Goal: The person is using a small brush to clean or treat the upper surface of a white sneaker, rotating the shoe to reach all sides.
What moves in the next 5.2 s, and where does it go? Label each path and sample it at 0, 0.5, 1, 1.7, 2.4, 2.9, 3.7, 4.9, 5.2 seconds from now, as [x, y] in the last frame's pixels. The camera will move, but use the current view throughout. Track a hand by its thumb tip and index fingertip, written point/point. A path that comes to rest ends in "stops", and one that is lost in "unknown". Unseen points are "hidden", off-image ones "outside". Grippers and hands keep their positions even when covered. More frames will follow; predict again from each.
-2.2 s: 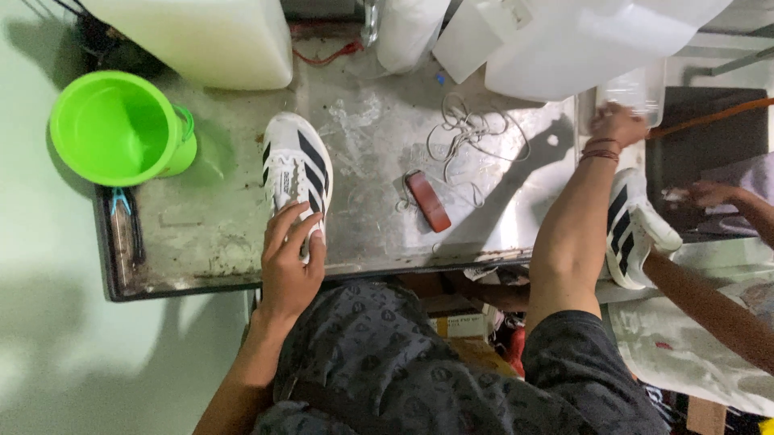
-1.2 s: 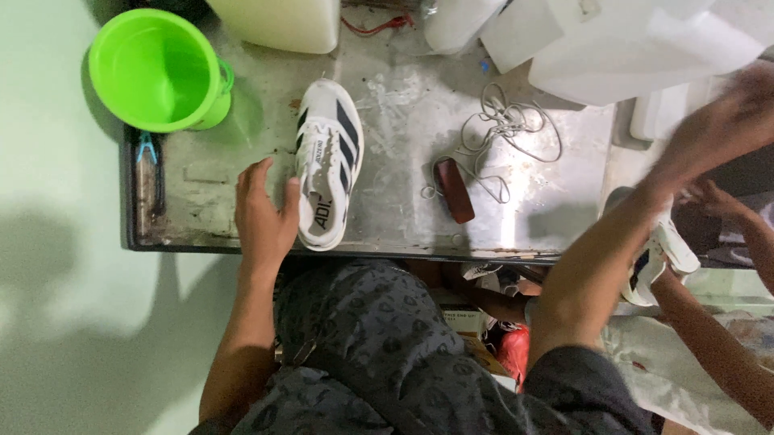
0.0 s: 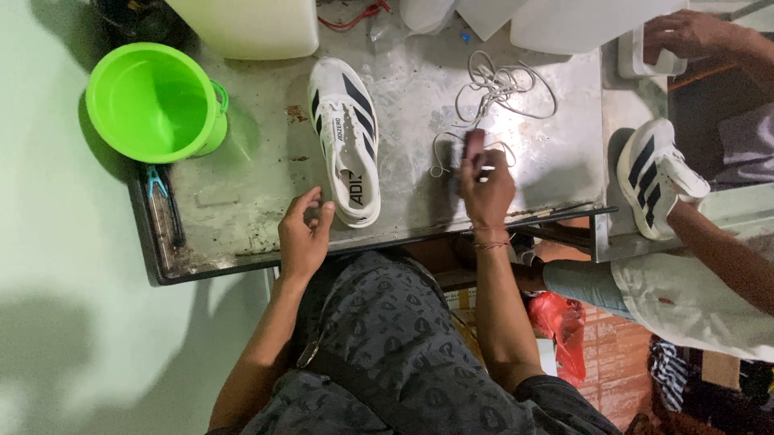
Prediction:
red-brown wooden shoe brush: [473, 157] [491, 99] [455, 122] [454, 130] stops
tangled white shoelaces: [498, 92] [512, 81] [510, 92] stops
left hand: [328, 205]/[315, 191] [312, 199]/[305, 185] [324, 198]/[316, 183] [295, 205]/[294, 196] [363, 221]/[349, 204] [334, 157]/[334, 129] [332, 165]/[320, 142] [338, 168]/[321, 144] [338, 168]/[321, 146]
right hand: [461, 163]/[476, 154] [495, 100]/[496, 95] [441, 127]/[463, 121] [374, 178]/[376, 155] [363, 154]/[361, 148] [360, 153]/[358, 143] [360, 159]/[363, 136] [360, 156]/[367, 140] [361, 163]/[367, 141]

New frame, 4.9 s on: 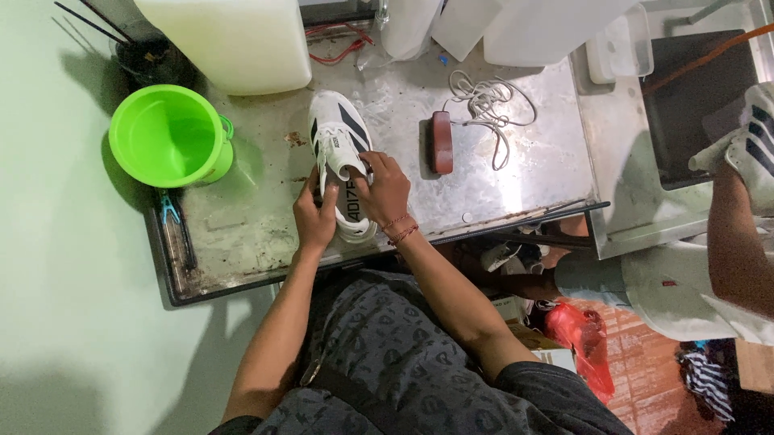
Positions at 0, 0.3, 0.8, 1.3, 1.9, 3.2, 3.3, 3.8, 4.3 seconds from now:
red-brown wooden shoe brush: [441, 143] [441, 143] [441, 143] [441, 143] [441, 143] [419, 139] [373, 166] [370, 141] [400, 122]
left hand: [334, 180]/[317, 161] [334, 180]/[318, 163] [345, 186]/[313, 154] [335, 177]/[329, 174] [344, 204]/[348, 207] [303, 155]/[322, 132] [303, 157]/[327, 133] [306, 170]/[341, 145] [297, 174]/[333, 150]
right hand: [354, 169]/[359, 155] [356, 177]/[360, 156] [347, 172]/[352, 164] [363, 170]/[364, 171] [363, 182]/[368, 185] [414, 154]/[423, 133] [385, 178]/[387, 155] [382, 158]/[376, 142] [394, 143]/[397, 128]

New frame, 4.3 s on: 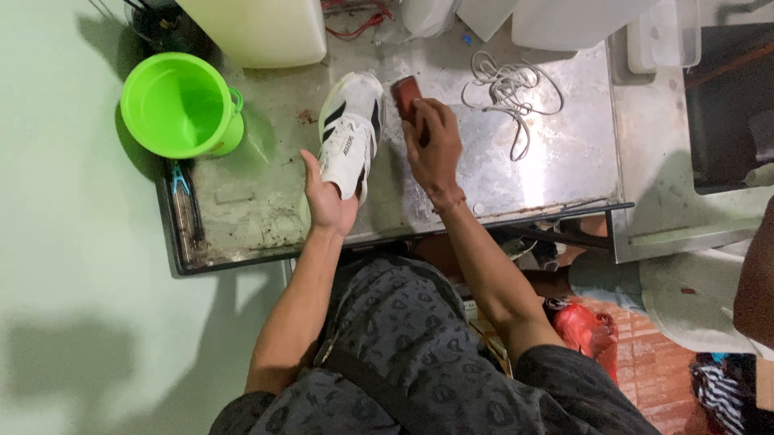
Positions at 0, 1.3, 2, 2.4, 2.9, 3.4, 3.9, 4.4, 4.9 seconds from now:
white sneaker with black stripes: [348, 141] [351, 144] [344, 124] [328, 104] [332, 98] [343, 104] [365, 137] [353, 145] [354, 142]
red-brown wooden shoe brush: [411, 105] [370, 118] [363, 143] [354, 190] [360, 187] [371, 158] [417, 60] [372, 122] [417, 83]
left hand: [301, 153]/[341, 130] [301, 153]/[350, 129] [276, 135]/[334, 111] [253, 120]/[304, 90] [259, 116]/[312, 84] [279, 116]/[345, 93] [318, 149]/[359, 125] [299, 159]/[364, 125] [347, 153]/[354, 135]
right hand: [403, 127]/[407, 111] [385, 137]/[389, 113] [368, 158]/[366, 141] [358, 197]/[357, 179] [364, 196]/[369, 177] [374, 172]/[376, 153] [423, 95]/[430, 81] [395, 130]/[388, 127] [413, 96]/[425, 76]

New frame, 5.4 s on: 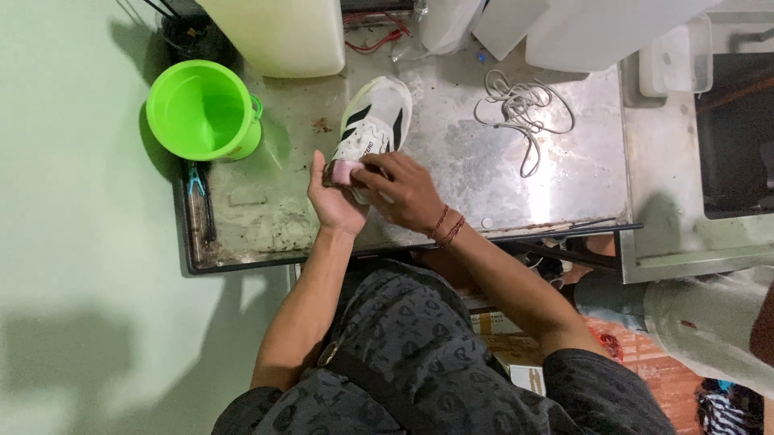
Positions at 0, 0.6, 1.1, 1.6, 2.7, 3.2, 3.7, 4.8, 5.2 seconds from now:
white sneaker with black stripes: [369, 140] [365, 139] [358, 155] [337, 144] [316, 165] [311, 160] [312, 153] [322, 144] [301, 156]
red-brown wooden shoe brush: [351, 174] [356, 150] [377, 127] [385, 81] [341, 140] [339, 126] [398, 57] [396, 49] [383, 53]
left hand: [314, 156]/[350, 139] [315, 146]/[355, 135] [297, 154]/[354, 133] [322, 169]/[358, 121] [380, 190]/[367, 160] [367, 186]/[360, 186] [373, 188]/[361, 147] [308, 170]/[332, 140] [344, 198]/[344, 158]
right hand: [368, 173]/[366, 163] [376, 153]/[371, 147] [385, 141]/[379, 137] [392, 106]/[383, 97] [359, 135]/[346, 125] [356, 123]/[333, 128] [408, 77]/[388, 67] [389, 88]/[388, 74] [402, 65]/[387, 70]

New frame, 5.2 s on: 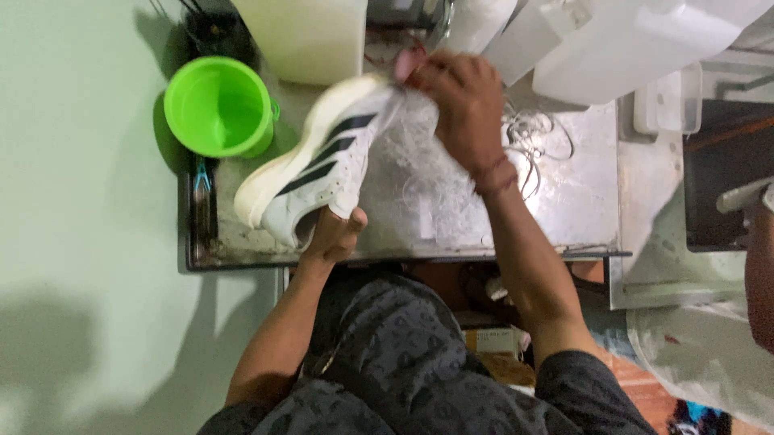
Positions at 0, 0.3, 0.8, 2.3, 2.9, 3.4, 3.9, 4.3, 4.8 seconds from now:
white sneaker with black stripes: [322, 160] [327, 151] [338, 114] [364, 104] [378, 111] [402, 124] [402, 136] [406, 140] [399, 149]
red-brown wooden shoe brush: [416, 69] [430, 62] [381, 161] [387, 144] [396, 168] [414, 152] [387, 195] [393, 162] [426, 121]
left hand: [361, 205]/[362, 165] [333, 200]/[350, 161] [249, 153]/[313, 109] [255, 120]/[348, 84] [284, 111]/[358, 89] [316, 114]/[396, 100] [315, 117]/[403, 114] [325, 119]/[414, 119] [328, 132]/[410, 121]
right hand: [433, 82]/[418, 85] [433, 76]/[427, 69] [386, 164]/[390, 142] [400, 161]/[391, 142] [389, 180]/[398, 152] [422, 168]/[426, 146] [416, 188]/[409, 173] [429, 160]/[430, 149] [429, 144]/[429, 138]

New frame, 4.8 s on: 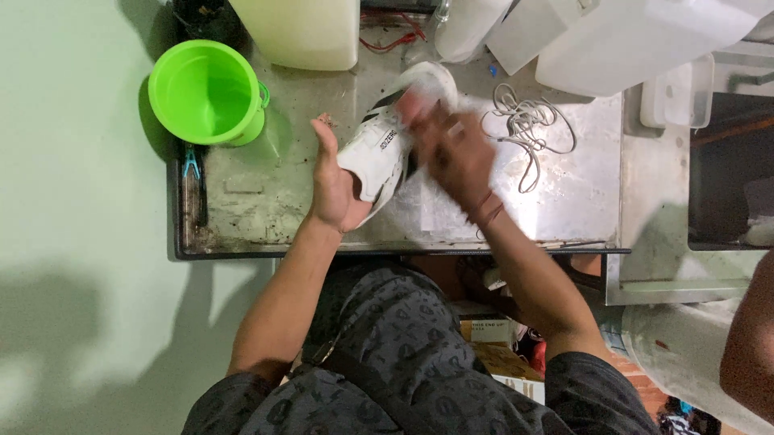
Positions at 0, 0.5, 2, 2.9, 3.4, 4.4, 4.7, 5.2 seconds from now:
white sneaker with black stripes: [389, 143] [385, 148] [338, 163] [356, 146] [373, 150] [382, 160] [368, 156] [371, 119]
red-brown wooden shoe brush: [420, 112] [467, 86] [440, 96] [360, 166] [423, 96] [446, 172] [446, 174] [382, 226]
left hand: [314, 124]/[401, 113] [293, 114]/[392, 109] [381, 202]/[373, 223] [386, 203]/[390, 201] [314, 163]/[366, 136] [402, 198]/[382, 203] [372, 187]/[365, 200] [348, 143]/[378, 145]
right hand: [422, 136]/[422, 130] [459, 110]/[459, 104] [458, 118]/[423, 110] [386, 175]/[382, 164] [420, 128]/[419, 116] [462, 161]/[452, 155] [452, 172]/[456, 159] [401, 213]/[379, 205]

